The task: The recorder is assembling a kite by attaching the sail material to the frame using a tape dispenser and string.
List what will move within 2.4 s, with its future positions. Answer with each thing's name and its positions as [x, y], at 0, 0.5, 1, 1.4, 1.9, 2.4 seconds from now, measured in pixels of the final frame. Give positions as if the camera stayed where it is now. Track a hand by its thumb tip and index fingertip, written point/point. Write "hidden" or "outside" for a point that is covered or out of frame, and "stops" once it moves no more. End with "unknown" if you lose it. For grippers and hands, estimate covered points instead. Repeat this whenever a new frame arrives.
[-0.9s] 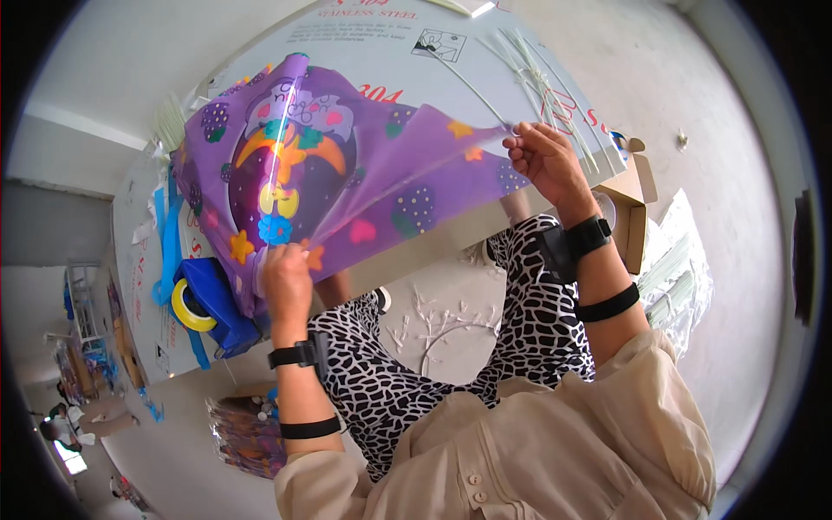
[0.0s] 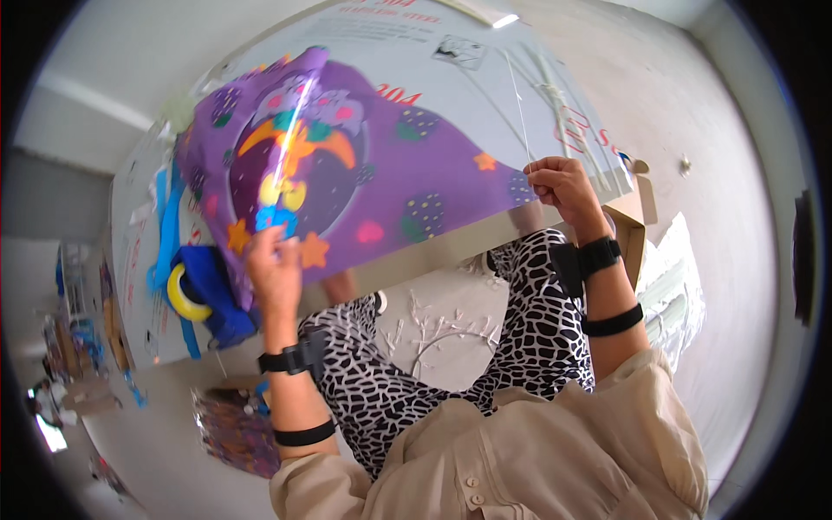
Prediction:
thin white kite rod with connector: [519, 99] [417, 159] [395, 214] [399, 231] [419, 225] [422, 226]
left hand: [291, 242]/[281, 229] [319, 302]/[312, 297] [369, 237]/[367, 222] [391, 236]/[390, 228] [414, 228]/[414, 227] [406, 229]/[407, 228]
right hand: [532, 176]/[530, 177] [524, 195]/[519, 193] [500, 196]/[500, 199] [497, 195]/[496, 196] [493, 202]/[483, 195] [449, 224]/[445, 215]

